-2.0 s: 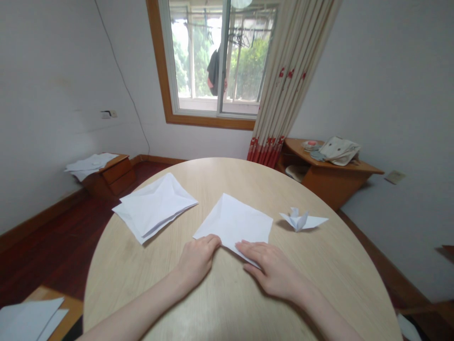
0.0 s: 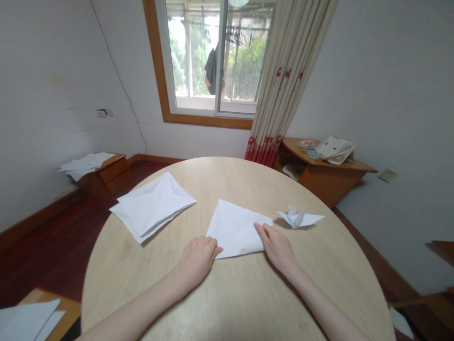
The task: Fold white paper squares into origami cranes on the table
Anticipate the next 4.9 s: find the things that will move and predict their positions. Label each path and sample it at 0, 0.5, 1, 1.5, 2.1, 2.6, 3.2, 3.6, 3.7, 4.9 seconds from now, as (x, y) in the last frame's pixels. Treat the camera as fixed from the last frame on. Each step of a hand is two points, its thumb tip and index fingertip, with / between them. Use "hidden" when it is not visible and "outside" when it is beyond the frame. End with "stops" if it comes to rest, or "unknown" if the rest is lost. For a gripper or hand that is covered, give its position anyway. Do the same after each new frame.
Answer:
white paper square: (237, 230) (235, 232) (232, 233) (229, 238) (226, 243) (224, 244) (223, 244) (222, 244) (222, 244) (220, 240)
left hand: (219, 248)/(214, 255) (222, 250)/(217, 255) (226, 257)/(222, 263) (227, 264)/(229, 259) (228, 274)/(238, 260) (233, 283)/(239, 258) (231, 278)/(238, 257) (231, 279)/(238, 258) (231, 279)/(237, 257) (231, 276)/(234, 252)
right hand: (257, 224)/(261, 240) (258, 231)/(257, 218) (242, 240)/(241, 233) (242, 240)/(245, 216) (240, 246)/(242, 217) (239, 241)/(246, 214) (240, 239)/(245, 214) (238, 239)/(243, 215) (238, 239)/(243, 215) (243, 237)/(245, 214)

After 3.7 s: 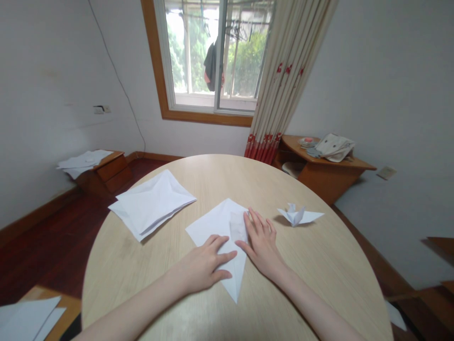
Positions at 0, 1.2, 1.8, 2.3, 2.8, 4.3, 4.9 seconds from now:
left hand: (232, 276)/(238, 254) (231, 273)/(235, 249) (227, 266)/(233, 246) stops
right hand: (239, 236)/(244, 212) (243, 234)/(245, 212) (243, 239)/(248, 246) (243, 248)/(247, 256) (244, 262)/(247, 271) (241, 271)/(250, 283) (245, 244)/(249, 254)

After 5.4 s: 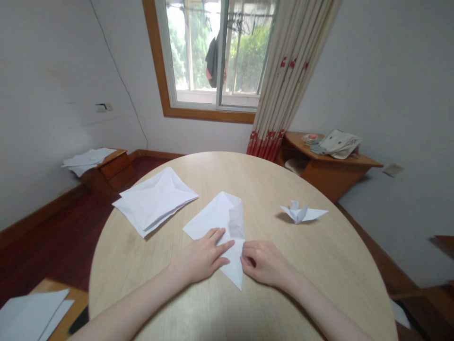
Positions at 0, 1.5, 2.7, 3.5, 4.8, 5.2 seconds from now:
white paper square: (221, 232) (225, 229) (226, 228) (214, 245) (215, 270) (212, 274)
left hand: (229, 260)/(235, 242) (229, 254)/(233, 245) (236, 264)/(245, 253) (230, 244)/(226, 255) (233, 266)/(240, 267) (233, 276)/(242, 268)
right hand: (245, 257)/(249, 267) (249, 243)/(232, 232) (247, 245)/(244, 250) (243, 243)/(248, 249) (245, 249)/(247, 255) (244, 254)/(246, 260)

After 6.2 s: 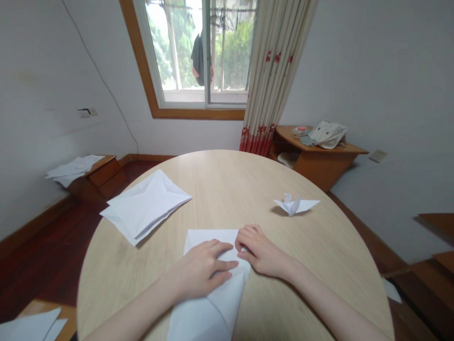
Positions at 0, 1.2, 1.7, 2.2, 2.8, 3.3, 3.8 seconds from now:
right hand: (241, 251)/(241, 254) (252, 265)/(262, 277) (252, 258)/(259, 270) (248, 246)/(258, 257) (249, 232)/(256, 242) (250, 227)/(254, 238) (250, 227)/(252, 237)

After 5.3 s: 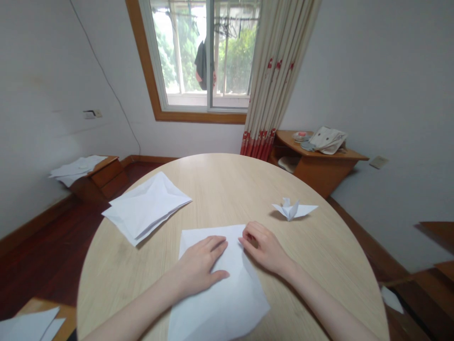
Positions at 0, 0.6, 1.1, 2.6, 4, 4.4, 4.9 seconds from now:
white paper square: (216, 277) (219, 273) (219, 269) (226, 245) (225, 236) stops
left hand: (228, 273)/(231, 245) (226, 266)/(229, 241) (225, 265)/(228, 239) (205, 267)/(207, 270) (204, 230)/(206, 222) (207, 232)/(214, 223) (216, 242)/(221, 223)
right hand: (242, 236)/(247, 244) (247, 249)/(242, 257) (244, 254)/(237, 252) (244, 241)/(241, 243) (257, 222)/(257, 220) (255, 225)/(251, 213) (240, 239)/(233, 223)

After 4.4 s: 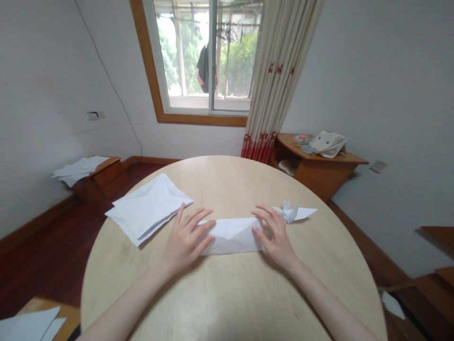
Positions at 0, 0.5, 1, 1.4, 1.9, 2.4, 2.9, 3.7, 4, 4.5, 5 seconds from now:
left hand: (209, 233)/(216, 224) (217, 243)/(222, 224) (222, 249)/(222, 227) (224, 249)/(220, 228) (224, 249)/(220, 228) (220, 249)/(221, 229) (217, 253)/(221, 229) (203, 258)/(211, 229) (203, 258)/(210, 227) (204, 259)/(212, 225) (202, 262)/(211, 224)
right hand: (255, 226)/(251, 215) (241, 240)/(233, 224) (234, 245)/(228, 224) (231, 248)/(227, 225) (231, 248)/(228, 227) (237, 244)/(227, 228) (244, 244)/(231, 229) (258, 243)/(247, 222) (259, 242)/(248, 221) (257, 238)/(248, 217) (241, 239)/(237, 221)

